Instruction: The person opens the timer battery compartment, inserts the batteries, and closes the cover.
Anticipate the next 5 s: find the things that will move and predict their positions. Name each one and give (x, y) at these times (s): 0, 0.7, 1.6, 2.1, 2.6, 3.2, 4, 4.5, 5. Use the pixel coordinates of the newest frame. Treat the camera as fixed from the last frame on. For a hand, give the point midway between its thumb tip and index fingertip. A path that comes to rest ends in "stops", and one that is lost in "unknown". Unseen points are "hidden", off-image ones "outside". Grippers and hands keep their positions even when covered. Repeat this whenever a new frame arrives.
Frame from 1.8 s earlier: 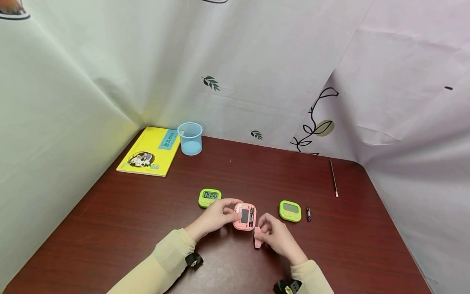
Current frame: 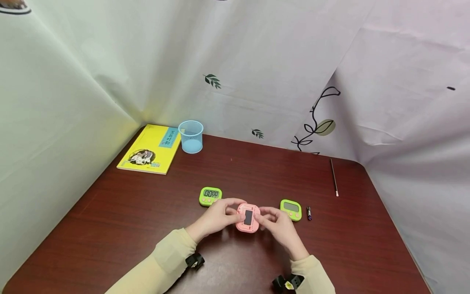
left hand: (243, 214) (246, 218) (245, 215) (244, 215) (245, 218) (246, 223) (246, 222) (247, 217) (246, 217)
right hand: (253, 217) (255, 223) (254, 221) (252, 223) (249, 226) (246, 231) (248, 224) (256, 222) (256, 221)

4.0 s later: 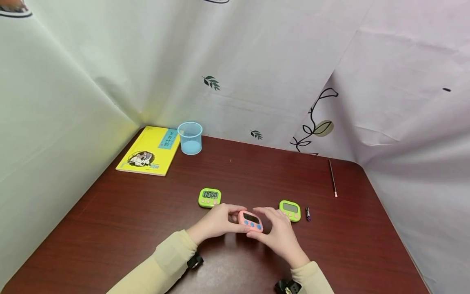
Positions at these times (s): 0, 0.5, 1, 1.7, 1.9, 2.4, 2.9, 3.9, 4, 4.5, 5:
pink digital timer: (250, 221) (253, 218) (255, 215) (251, 210) (251, 209) (249, 202) (249, 201) (252, 206) (247, 203) stops
left hand: (245, 223) (246, 218) (246, 217) (243, 213) (242, 213) (240, 210) (238, 207) (255, 208) (258, 210) (271, 215) (278, 217)
right hand: (248, 225) (255, 223) (255, 221) (253, 217) (252, 215) (249, 211) (249, 210) (276, 210) (280, 211) (294, 213) (294, 217)

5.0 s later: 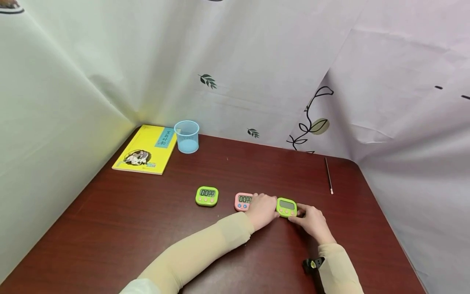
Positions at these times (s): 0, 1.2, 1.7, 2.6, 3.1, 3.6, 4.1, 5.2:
green digital timer: (286, 207) (287, 208) (285, 206) (267, 219) (268, 218) (271, 215) (269, 212) (261, 211)
left hand: (275, 214) (278, 214) (275, 214) (262, 215) (261, 220) (262, 220) (262, 213) (253, 218)
right hand: (290, 214) (290, 215) (290, 209) (270, 215) (263, 225) (267, 220) (267, 217) (258, 213)

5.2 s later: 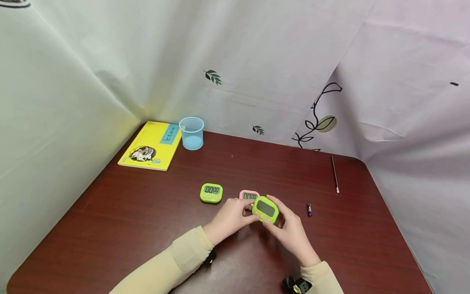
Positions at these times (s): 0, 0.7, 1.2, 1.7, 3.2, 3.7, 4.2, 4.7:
green digital timer: (266, 210) (265, 208) (264, 211) (263, 210) (258, 221) (259, 223) (257, 218) (257, 216)
green battery cover: hidden hidden (270, 206) (271, 208) (268, 223) (268, 224) (269, 220) (270, 218)
left hand: (257, 216) (258, 206) (258, 207) (257, 206) (254, 213) (253, 215) (252, 211) (252, 210)
right hand: (262, 211) (267, 215) (266, 218) (267, 218) (260, 226) (260, 226) (261, 221) (265, 213)

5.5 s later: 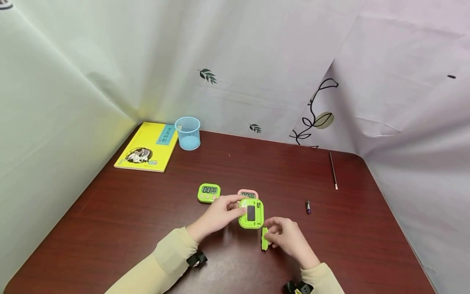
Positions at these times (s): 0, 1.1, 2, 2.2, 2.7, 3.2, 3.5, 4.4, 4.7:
small black battery: (308, 207) (308, 207) (308, 207) (307, 208) (306, 208) (298, 209) (290, 213) (260, 226) (258, 226)
right hand: (261, 235) (263, 238) (306, 209) (306, 211) (303, 211) (295, 211) (286, 216) (256, 230) (253, 230)

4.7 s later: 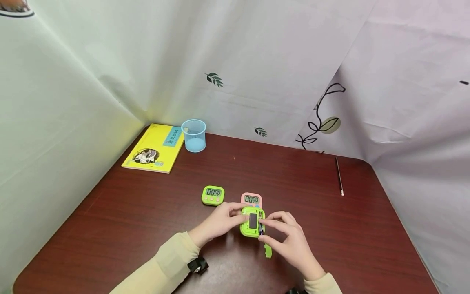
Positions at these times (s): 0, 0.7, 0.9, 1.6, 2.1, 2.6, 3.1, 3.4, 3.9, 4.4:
green battery cover: (268, 250) (268, 250) (268, 250) (268, 250) (268, 250) (267, 245) (269, 243) (270, 241) (267, 233) (264, 232)
right hand: (256, 233) (257, 225) (256, 229) (256, 234) (257, 230) (262, 249) (265, 250) (265, 246) (266, 232) (264, 229)

